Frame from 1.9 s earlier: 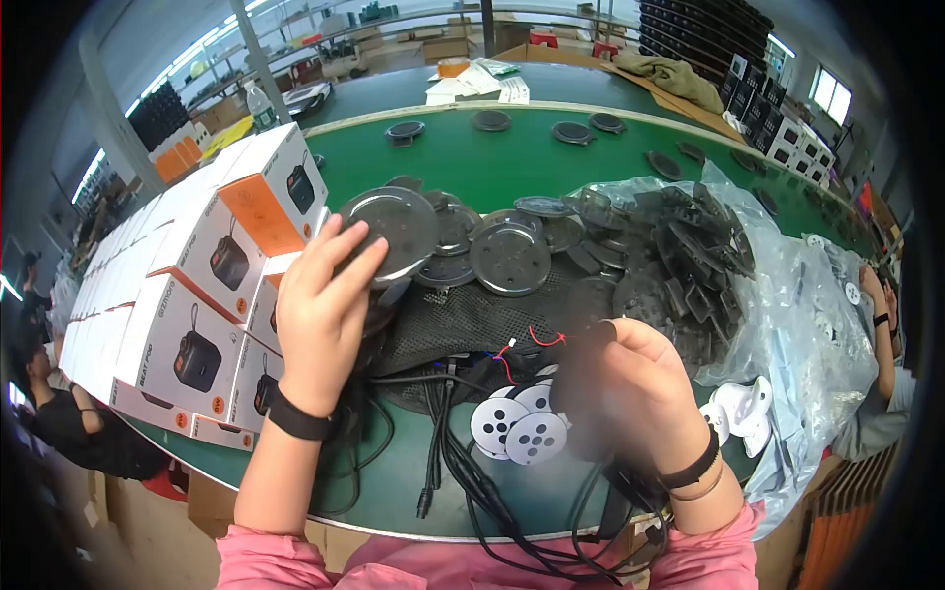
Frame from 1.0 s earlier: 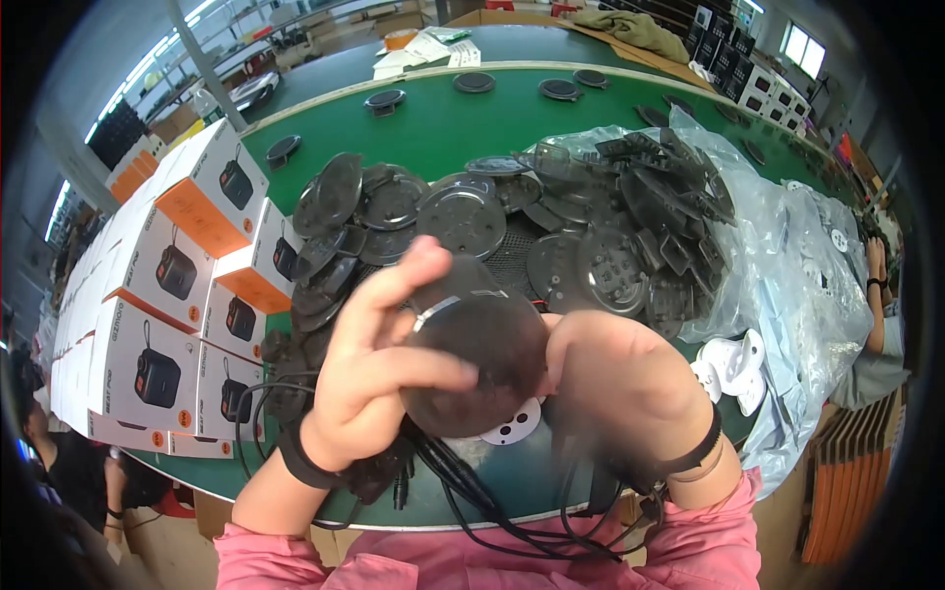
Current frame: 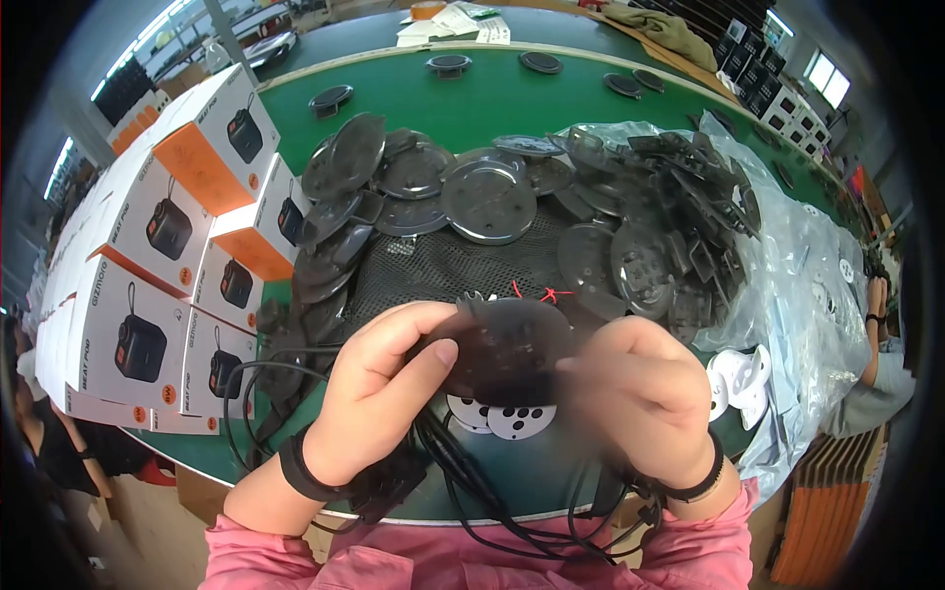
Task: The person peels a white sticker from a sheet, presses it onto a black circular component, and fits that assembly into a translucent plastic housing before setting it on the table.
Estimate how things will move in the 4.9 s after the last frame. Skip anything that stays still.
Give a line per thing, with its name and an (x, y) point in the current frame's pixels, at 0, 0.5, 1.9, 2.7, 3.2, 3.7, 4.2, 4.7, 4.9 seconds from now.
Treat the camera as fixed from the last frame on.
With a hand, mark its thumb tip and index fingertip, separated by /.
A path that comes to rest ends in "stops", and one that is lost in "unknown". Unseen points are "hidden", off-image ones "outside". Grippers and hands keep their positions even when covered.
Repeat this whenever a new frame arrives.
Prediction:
translucent round plastic housing: (502, 348) (482, 359) (483, 388) (485, 373) (478, 422) (478, 393) (494, 380) (500, 378) (547, 329)
black round pad: (517, 381) (494, 413) (502, 398) (498, 390) (488, 431) (495, 402) (496, 387) (503, 385) (554, 331)
left hand: (446, 357)/(469, 321) (433, 407)/(463, 333) (477, 416)/(484, 372) (483, 393)/(477, 361) (481, 441)/(483, 405) (480, 414)/(479, 383) (451, 352)/(483, 339) (442, 337)/(480, 327) (411, 311)/(462, 305)
right hand: (580, 405)/(565, 373) (564, 421)/(559, 396) (565, 418)/(557, 391) (556, 393)/(552, 368) (572, 443)/(555, 422) (549, 417)/(548, 394) (539, 391)/(549, 359) (555, 358)/(532, 328) (626, 305)/(576, 284)

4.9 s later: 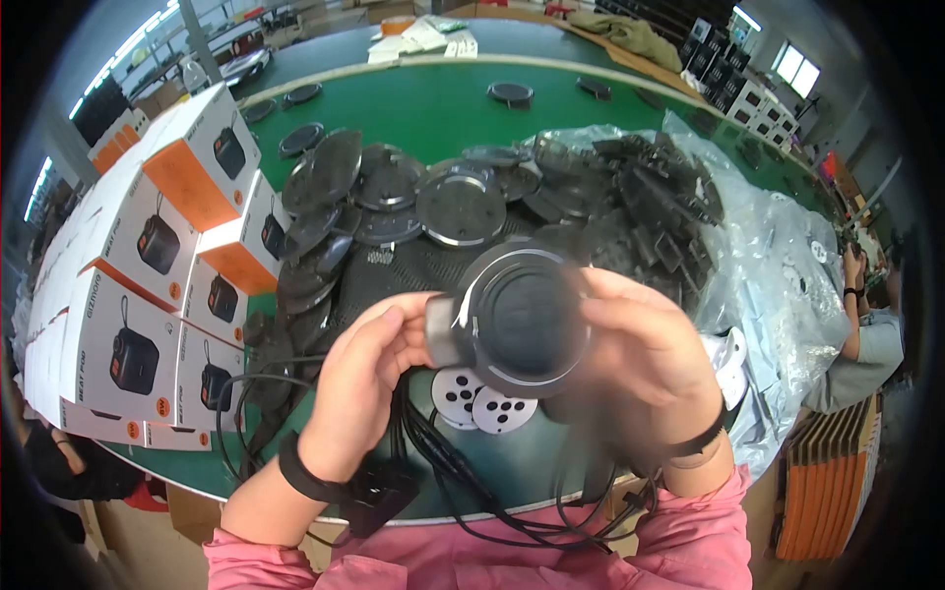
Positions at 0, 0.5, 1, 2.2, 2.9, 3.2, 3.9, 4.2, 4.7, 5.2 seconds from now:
translucent round plastic housing: (521, 319) (538, 109) (512, 99) (512, 99) (512, 99) (512, 99) (512, 99) (512, 99) hidden hidden
black round pad: (527, 320) (537, 106) (511, 97) (511, 97) (511, 97) (511, 97) (511, 97) (511, 97) hidden hidden
black round pad: hidden hidden hidden (511, 374) (492, 338) (493, 341) (491, 356) (490, 368) (496, 370) (498, 370)
white perforated sticker backing: (505, 409) (505, 409) (505, 409) (514, 374) (495, 338) (496, 339) (499, 365) (523, 361) (528, 371) (744, 331)
left hand: (395, 311)/(441, 304) (474, 383)/(490, 383) (477, 380)/(494, 383) (465, 371)/(482, 370) (468, 377)/(482, 364) (479, 386)/(487, 373) (479, 393)/(487, 380) (460, 379)/(474, 368) (486, 386)/(501, 357) (483, 381)/(499, 367)
right hand: (592, 291)/(545, 277) (566, 97)/(571, 100) (538, 114)/(546, 115) (526, 360)/(524, 348) (512, 379)/(512, 365) (511, 382)/(516, 373) (520, 387)/(529, 379) (543, 374)/(545, 359) (557, 400)/(558, 385) (746, 347)/(744, 345)

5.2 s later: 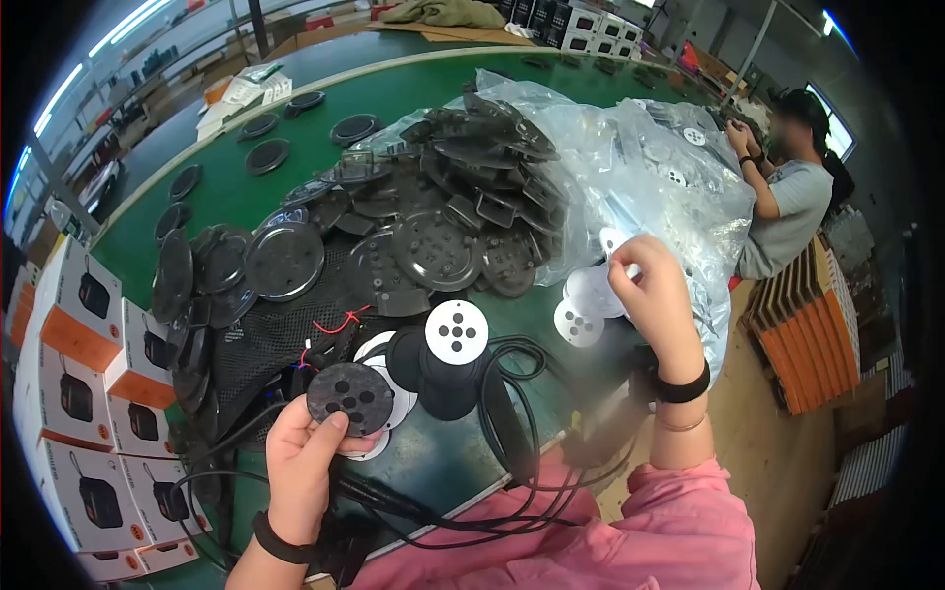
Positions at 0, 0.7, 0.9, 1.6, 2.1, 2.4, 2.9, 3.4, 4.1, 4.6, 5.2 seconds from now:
translucent round plastic housing: (283, 261) (283, 261) (283, 261) (285, 257) (291, 302) (311, 356) (292, 375) (309, 414) (325, 448) stops
black round pad: (350, 400) (365, 444) (352, 375) (389, 305) (391, 375) (385, 397) (350, 434) (355, 456) (350, 456) (355, 454) (355, 450)
left hand: (339, 416)/(351, 396) (325, 453)/(336, 387) (229, 384)/(234, 352) (275, 279)/(260, 223) (250, 348)/(230, 311) (277, 405)/(263, 391) (268, 424)/(254, 381) (293, 467)/(279, 408) (344, 489)/(308, 430) (339, 483)/(305, 439) (332, 473)/(301, 444)
right hand: (622, 266)/(620, 265) (423, 468)/(361, 453) (350, 381)/(315, 355) (401, 271)/(365, 265) (399, 356)/(373, 329) (395, 352)/(371, 333) (385, 427)/(355, 424) (388, 438)/(352, 430) (385, 436)/(351, 434) (395, 441)/(350, 436) (385, 442)/(346, 435)

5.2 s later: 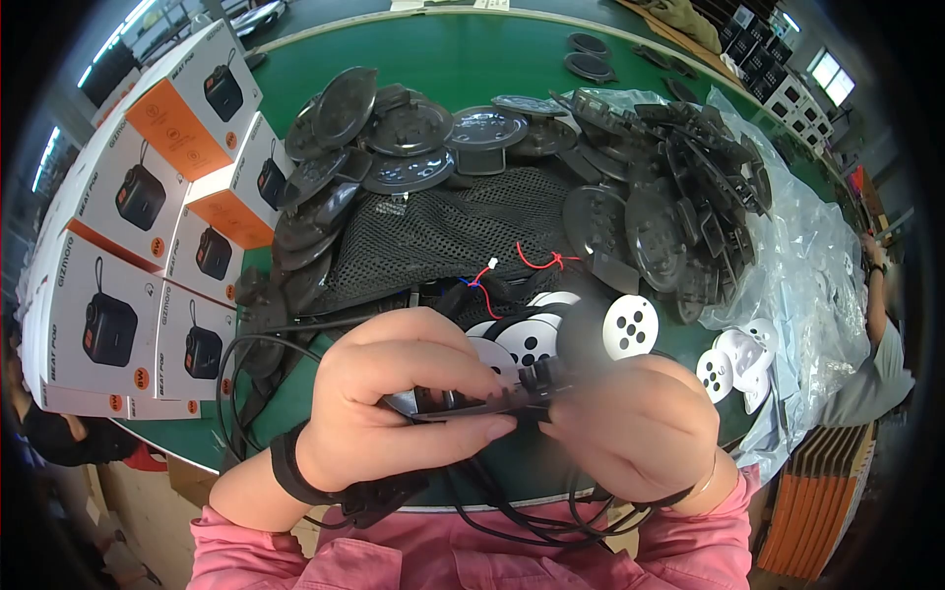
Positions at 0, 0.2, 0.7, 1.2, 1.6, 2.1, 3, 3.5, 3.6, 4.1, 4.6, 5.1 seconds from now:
translucent round plastic housing: (481, 406) (482, 394) (499, 364) (500, 370) (513, 340) outside (565, 58) stops
black round pad: (511, 416) (512, 406) (502, 375) (500, 376) (516, 349) outside (565, 57) stops
white perforated sticker backing: (480, 386) (480, 386) (480, 386) (480, 386) (480, 386) (480, 386) (480, 386) (474, 387) (473, 387) (543, 364) (512, 316) (508, 323)
black round pad: hidden hidden hidden hidden hidden hidden hidden hidden hidden (538, 365) (507, 319) (504, 328)
left hand: (488, 440)/(479, 394) (489, 428)/(477, 391) (454, 322)/(494, 314) (440, 311)/(484, 312) (416, 283)/(491, 280) (490, 366)/(521, 352) (476, 354)/(505, 348) (446, 318)/(472, 325) (445, 316)/(472, 323) (446, 344)/(493, 349) (480, 369)/(491, 347) (491, 384)/(498, 371)
right hand: (571, 428)/(556, 410) (563, 420)/(554, 404) (558, 373)/(562, 347) (563, 350)/(581, 305) (579, 369)/(559, 296) outside (647, 30)/(612, 22) (520, 381)/(523, 345) (513, 394)/(520, 358) (587, 322)/(561, 308) (529, 370)/(537, 350) (526, 383)/(533, 370)

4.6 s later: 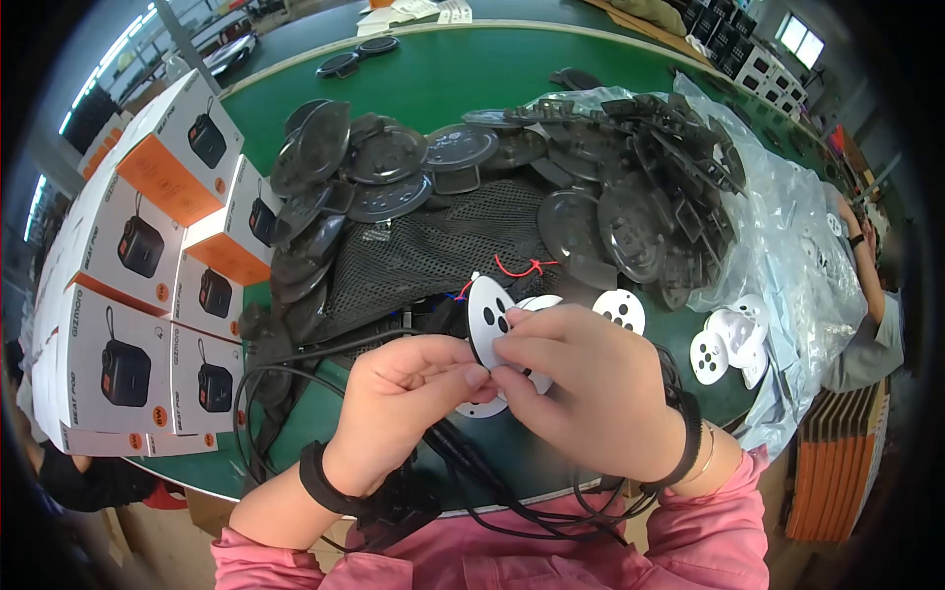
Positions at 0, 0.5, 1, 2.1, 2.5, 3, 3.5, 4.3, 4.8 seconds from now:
white perforated sticker backing: (493, 324) (490, 332) (496, 338) (614, 300) (769, 301) (751, 292) stops
black round pad: (489, 327) (488, 336) (493, 353) (494, 345) (505, 361) (501, 351) (495, 364) (587, 327) (579, 322)
left hand: (470, 376)/(478, 355) (482, 389)/(488, 376) (476, 388)/(482, 368) (455, 350)/(489, 342) (472, 359)/(500, 350) (468, 353)/(500, 342) (443, 347)/(489, 364) (371, 211)/(361, 173) (288, 280)/(287, 253)
right hand: (513, 372)/(517, 353) (513, 384)/(518, 372) (519, 384)/(526, 366) (671, 269)/(624, 270) (794, 306)/(789, 306) (772, 306)/(766, 280) (554, 380)/(529, 351) (623, 313)/(605, 287) (614, 309)/(598, 284)

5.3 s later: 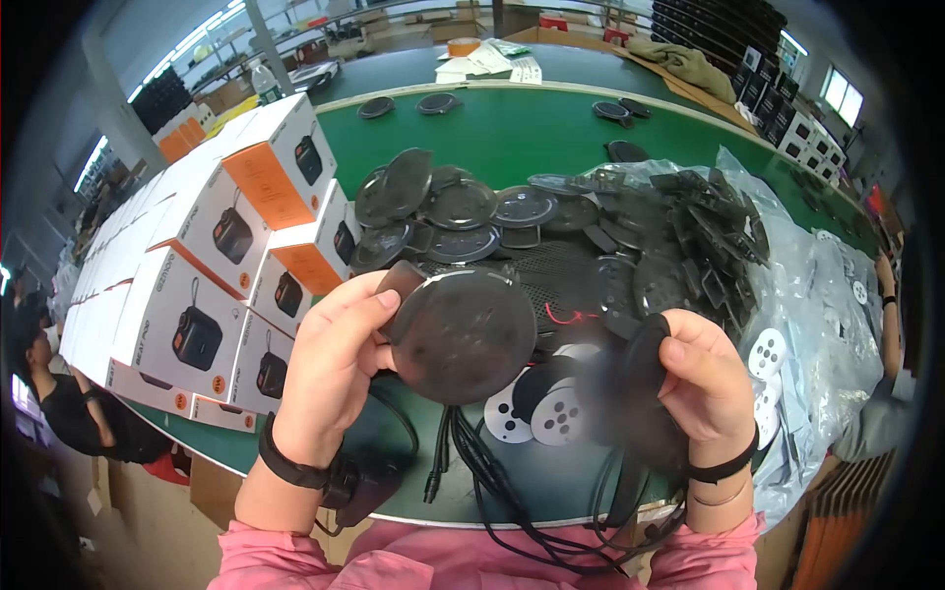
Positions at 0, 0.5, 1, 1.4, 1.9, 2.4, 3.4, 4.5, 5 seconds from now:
black round pad: (639, 363) (575, 384) (537, 380) (529, 404) (529, 415) (530, 418) (527, 400) (681, 171) (568, 133)
translucent round plastic housing: (462, 335) (533, 356) (523, 366) (516, 383) (510, 407) (510, 414) (520, 393) (673, 181) (568, 137)
left hand: (385, 295)/(413, 275) (489, 342)/(510, 314) (483, 352)/(511, 341) (508, 425)/(518, 370) (506, 434)/(512, 388) (511, 432)/(509, 396) (511, 396)/(512, 383) (513, 369)/(537, 367) (519, 385)/(542, 374)
right hand: (668, 347)/(642, 341) (598, 368)/(581, 340) (588, 393)/(583, 372) (578, 414)/(572, 393) (576, 429)/(570, 409) (575, 432)/(565, 411) (559, 409)/(564, 384) (725, 198)/(709, 163) (590, 141)/(590, 143)

